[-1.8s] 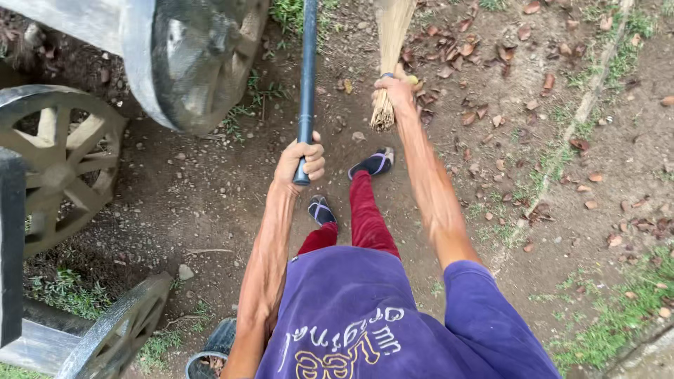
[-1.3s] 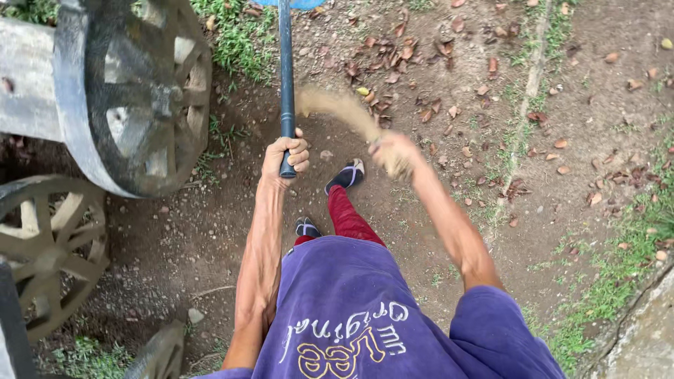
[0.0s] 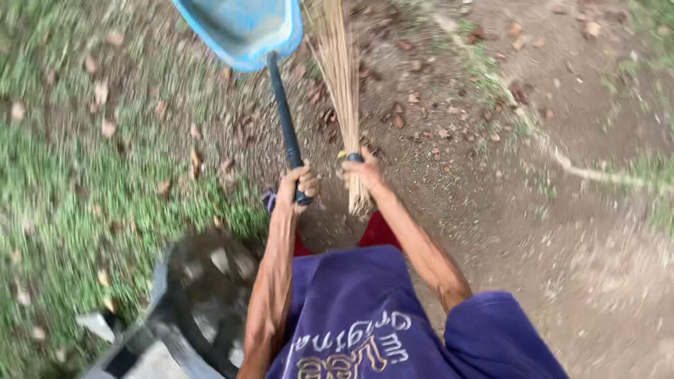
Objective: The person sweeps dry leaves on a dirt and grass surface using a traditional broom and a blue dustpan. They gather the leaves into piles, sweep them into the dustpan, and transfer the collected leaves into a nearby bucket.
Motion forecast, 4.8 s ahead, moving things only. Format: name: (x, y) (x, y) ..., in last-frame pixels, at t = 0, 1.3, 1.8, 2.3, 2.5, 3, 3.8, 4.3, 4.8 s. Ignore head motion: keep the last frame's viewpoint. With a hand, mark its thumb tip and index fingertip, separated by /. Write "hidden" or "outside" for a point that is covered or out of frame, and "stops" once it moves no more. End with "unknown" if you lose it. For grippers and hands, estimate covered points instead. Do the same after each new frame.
straw stick broom: (341, 89) (351, 226) (260, 152) (198, 86) (272, 161) (205, 83) (248, 67) (335, 170) (267, 16)
blue dustpan with long black handle: (263, 55) (373, 107) (350, 95) (332, 87) (331, 75) (330, 75) (320, 50) (333, 32) outside
left hand: (306, 162)/(306, 159) (309, 146)/(306, 145) (281, 134)/(283, 132) (265, 124)/(269, 123) (264, 119)/(268, 117) (261, 114)/(265, 114) (255, 94)/(257, 94) (268, 82)/(270, 82) (310, 62)/(301, 60)
right hand: (342, 164)/(347, 146) (303, 209)/(322, 217) (211, 197)/(245, 187) (164, 174)/(192, 153) (218, 201)/(247, 195) (167, 178)/(204, 161) (191, 132)/(231, 117) (282, 182)/(308, 184) (249, 99)/(270, 85)

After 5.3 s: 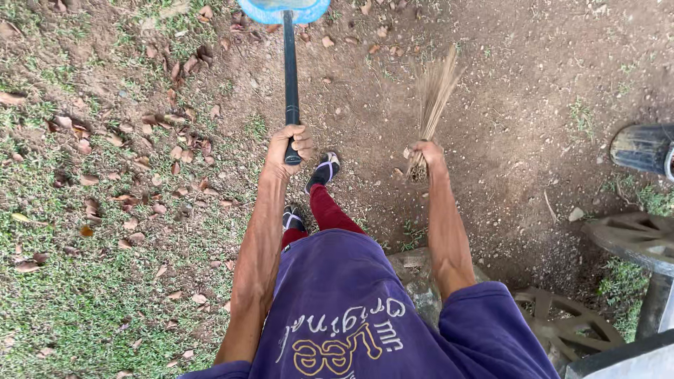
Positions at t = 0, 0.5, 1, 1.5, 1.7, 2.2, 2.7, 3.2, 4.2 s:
straw stick broom: (433, 111) (208, 139) (463, 111) (230, 62) (268, 27) (519, 160) (459, 125) (458, 73) (327, 11)
blue dustpan with long black handle: (289, 34) (282, 22) outside outside outside outside (469, 23) (418, 11) outside
left hand: (301, 127)/(301, 125) (300, 121)/(299, 121) (314, 93)/(316, 90) (314, 49)/(314, 48) (317, 40)/(312, 44) (385, 87)/(380, 90) (439, 107)/(440, 106) (411, 101)/(412, 96) (302, 33)/(301, 32)
right hand: (407, 143)/(410, 137) (283, 180)/(277, 171) (431, 133)/(428, 133) (289, 136)/(288, 121) (348, 143)/(346, 108) (484, 175)/(487, 172) (476, 205)/(477, 181) (430, 123)/(429, 121) (344, 90)/(344, 76)

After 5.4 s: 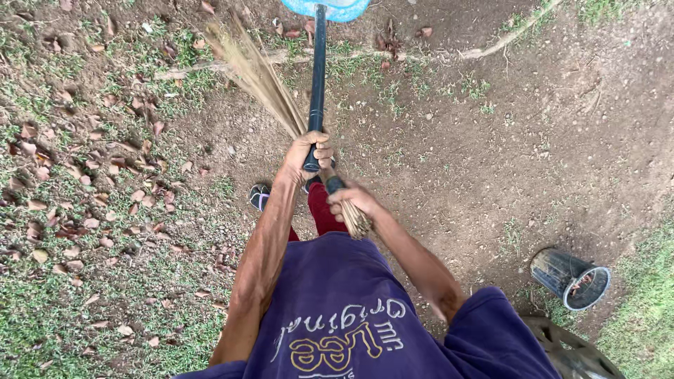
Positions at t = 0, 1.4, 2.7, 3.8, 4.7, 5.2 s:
straw stick broom: (282, 105) (275, 84) (363, 23) outside outside outside
blue dustpan with long black handle: (320, 34) (310, 12) outside outside outside outside
left hand: (324, 136)/(324, 133) (326, 112)/(327, 108) (309, 9)/(311, 6) outside outside outside
right hand: (332, 199)/(333, 174) (341, 170)/(331, 145) (349, 71)/(353, 64) outside outside outside

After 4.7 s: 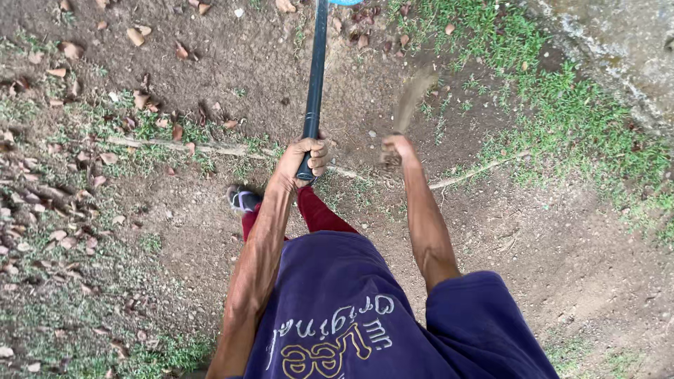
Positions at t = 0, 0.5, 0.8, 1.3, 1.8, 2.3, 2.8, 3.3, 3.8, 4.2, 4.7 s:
straw stick broom: (405, 114) (378, 75) (383, 50) (397, 20) (494, 5) (563, 44) outside (447, 23) outside outside outside
blue dustpan with long black handle: (320, 40) outside outside outside outside outside outside outside outside outside outside
left hand: (320, 143)/(323, 135) (313, 113)/(316, 106) (306, 73)/(306, 70) (325, 26)/(326, 22) (418, 30)/(419, 24) (463, 19)/(461, 13) (451, 12)/(449, 5) (395, 17)/(396, 10) outside (315, 2)/outside (293, 4)/outside
right hand: (376, 142)/(376, 139) (370, 144)/(379, 127) (345, 90)/(356, 79) (399, 110)/(406, 89) (481, 57)/(478, 60) (536, 95)/(529, 94) (465, 72)/(454, 51) (425, 60)/(425, 64) (417, 61)/(427, 45) outside (341, 10)/(340, 7)

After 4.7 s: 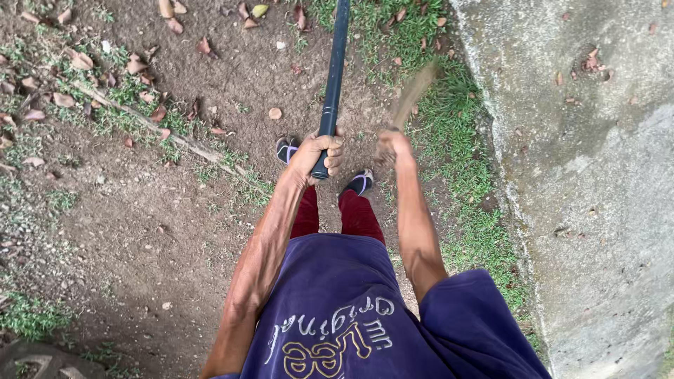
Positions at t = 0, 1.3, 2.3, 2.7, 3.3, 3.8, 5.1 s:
straw stick broom: (403, 111) (417, 188) (252, 68) (421, 108) (435, 60) outside (340, 93)
blue dustpan with long black handle: (338, 51) (339, 52) outside outside outside outside (212, 12)
left hand: (341, 139)/(343, 130) (337, 139)/(341, 131) (319, 117)/(321, 109) (319, 106)/(322, 98) (366, 65)/(365, 56) (383, 45)/(381, 36) (319, 75)/(307, 65)
right hand: (370, 135)/(371, 128) (392, 191)/(393, 188) (300, 156)/(298, 157) (402, 118)/(405, 122) (438, 103)/(437, 105) (438, 69)/(429, 48) (401, 86)/(381, 92)

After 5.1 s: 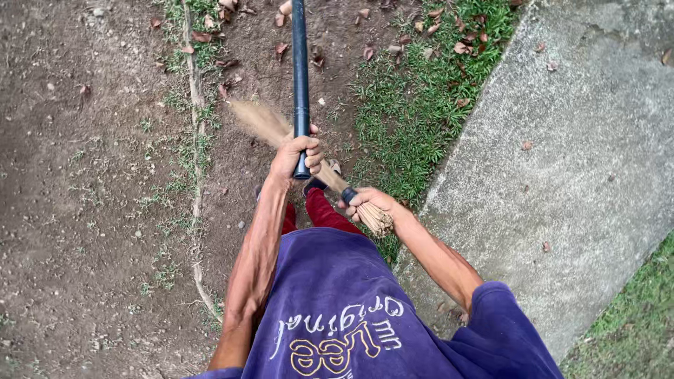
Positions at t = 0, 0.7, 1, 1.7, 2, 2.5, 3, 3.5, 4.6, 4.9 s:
straw stick broom: (316, 166) (306, 152) (343, 68) (258, 75) (219, 70) outside outside outside outside outside
blue dustpan with long black handle: (300, 51) (197, 39) (185, 32) outside outside outside outside outside outside outside
left hand: (314, 143)/(315, 131) (247, 149)/(249, 140) (235, 151)/(238, 142) (137, 105)/(163, 108) (114, 90)/(127, 92) (76, 84)/(89, 84) (56, 74)/(67, 71) (54, 47)/(64, 49) (47, 54)/(47, 62) (33, 47)/(34, 54)
right hand: (349, 203)/(337, 193) (344, 174)/(336, 169) (358, 126)/(354, 124) (272, 99)/(271, 109) (241, 124)/(245, 116) (234, 37)/(242, 17) (176, 15)/(176, 27) outside outside outside

